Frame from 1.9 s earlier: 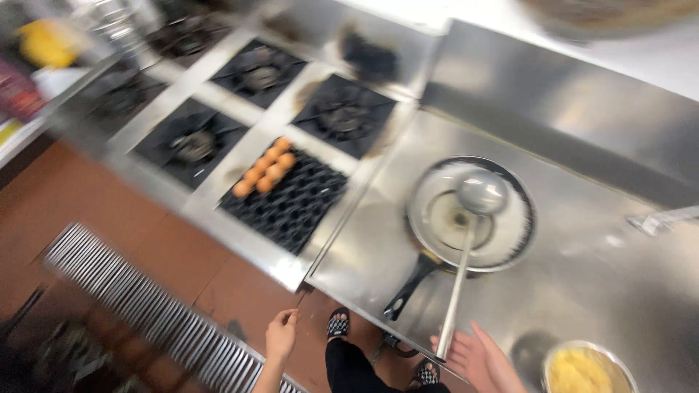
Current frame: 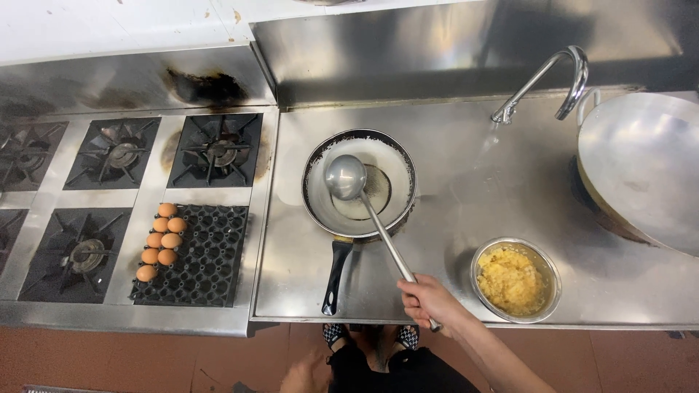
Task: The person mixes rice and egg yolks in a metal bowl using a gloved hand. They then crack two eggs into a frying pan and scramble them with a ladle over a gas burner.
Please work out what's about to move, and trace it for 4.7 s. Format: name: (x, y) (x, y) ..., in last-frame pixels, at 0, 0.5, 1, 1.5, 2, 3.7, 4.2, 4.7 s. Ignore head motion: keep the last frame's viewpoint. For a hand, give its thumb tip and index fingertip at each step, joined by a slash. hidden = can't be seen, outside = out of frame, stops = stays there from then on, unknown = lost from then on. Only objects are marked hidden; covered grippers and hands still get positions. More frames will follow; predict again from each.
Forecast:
frying pan with black handle: (358, 186) (365, 191) (377, 193) (383, 153) (336, 146) (374, 166) (350, 139) (356, 184)
long steel ladle: (375, 218) (408, 190) (406, 198) (426, 173) (413, 169) (431, 159) (420, 148) (408, 184)
right hand: (399, 280)/(403, 288) (449, 296)/(447, 294) (459, 315)/(456, 309) (472, 315)/(474, 311) (452, 289)/(451, 281) (483, 287)/(480, 279) (461, 276)/(459, 270) (448, 284)/(445, 282)

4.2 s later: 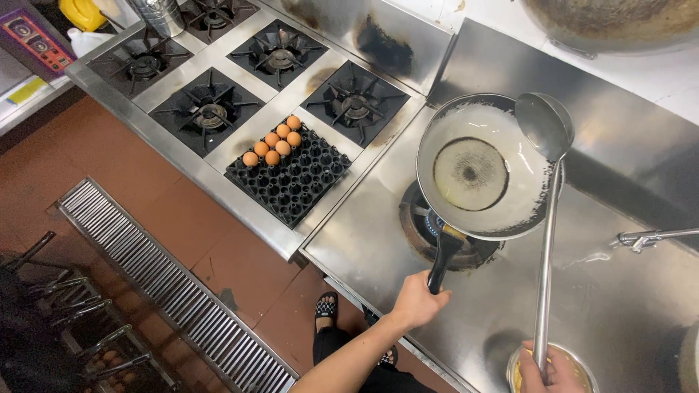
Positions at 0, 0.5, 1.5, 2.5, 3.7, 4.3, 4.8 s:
frying pan with black handle: (488, 169) (459, 208) stops
long steel ladle: (550, 218) (512, 240) (471, 248) hidden (469, 244) stops
brown egg: (250, 159) (250, 159) (250, 159) (250, 159) (345, 277) (360, 295) (363, 289)
left hand: (448, 292)/(431, 293) (427, 299)/(409, 300) (417, 321)/(401, 321) (272, 183)/(264, 172) (345, 262)/(341, 266) (326, 264)/(322, 267) (325, 264)/(322, 268)
right hand: (523, 352)/(523, 346) (500, 350)/(496, 345) (474, 337)/(482, 332) unknown

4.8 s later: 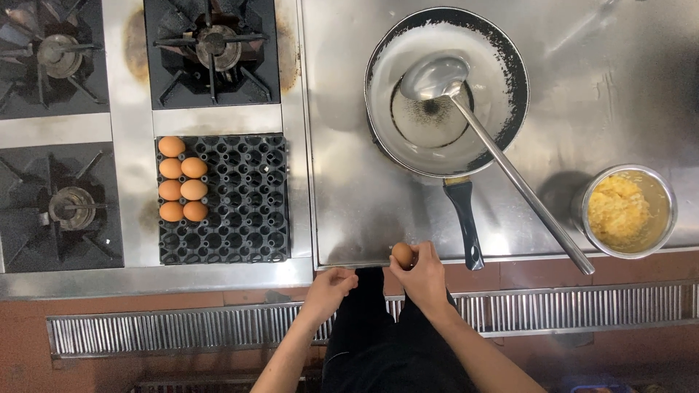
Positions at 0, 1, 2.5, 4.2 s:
brown egg: (402, 254) (449, 193) (449, 111) (286, 303)
left hand: (357, 278)/(354, 277) (444, 208)/(447, 176) (436, 117)/(448, 97) (306, 285)/(275, 279)
right hand: (391, 263)/(411, 255) (451, 202)/(451, 187) (445, 125)/(453, 102) (441, 251)/(417, 247)

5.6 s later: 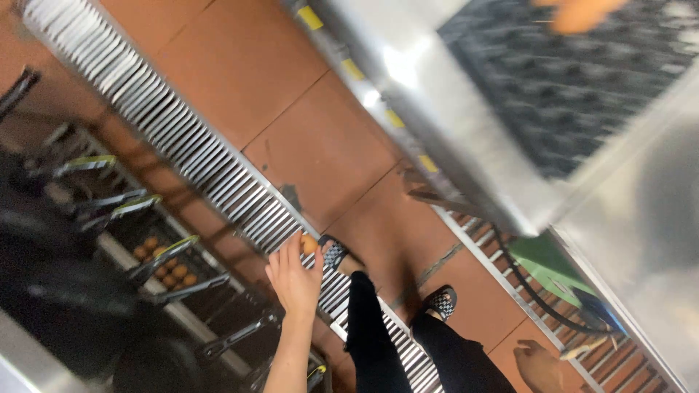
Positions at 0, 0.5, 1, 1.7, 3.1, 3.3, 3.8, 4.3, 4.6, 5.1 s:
brown egg: (308, 243) (606, 236) (632, 239) stops
left hand: (319, 247)/(300, 234) (591, 246)/(605, 221) (678, 349)/(673, 312) unknown

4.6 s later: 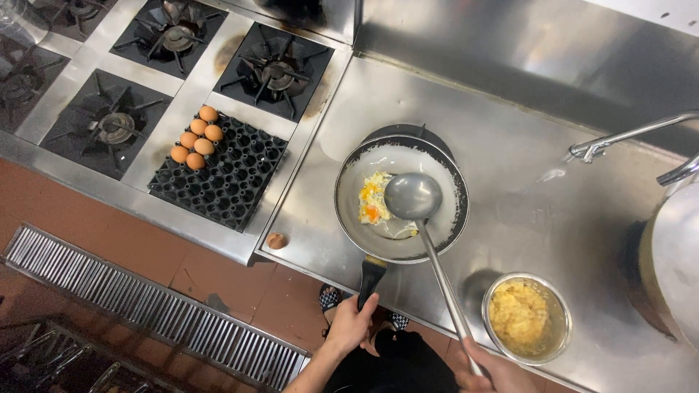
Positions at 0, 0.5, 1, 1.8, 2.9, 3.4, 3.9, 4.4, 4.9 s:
long steel ladle: (435, 260) (406, 247) (421, 279) (395, 260) (428, 255) (412, 291) (421, 254) (430, 265) (448, 238)
left hand: (378, 291)/(369, 313) (371, 294)/(363, 314) (362, 298)/(352, 319) (357, 293)/(347, 316) (355, 291)/(343, 313) stops
right hand: (461, 331)/(458, 355) (452, 316)/(452, 337) (457, 348)/(460, 377) (447, 333)/(453, 361) (451, 324)/(455, 351) (465, 354)/(474, 388) (446, 319)/(452, 348) (488, 372)/(488, 330) (502, 347)/(499, 308)

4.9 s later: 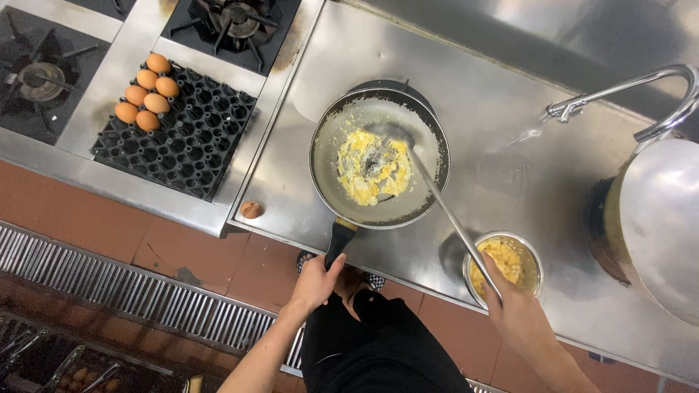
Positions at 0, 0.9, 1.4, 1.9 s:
frying pan with black handle: (379, 159) (232, 105) outside outside
long steel ladle: (440, 200) (298, 167) outside outside
left hand: (345, 256)/(335, 277) (251, 242)/(246, 265) (13, 168)/(17, 192) outside/(4, 168)
right hand: (490, 302)/(487, 266) (386, 253)/(374, 217) (79, 154)/(61, 121) (33, 153)/(27, 117)

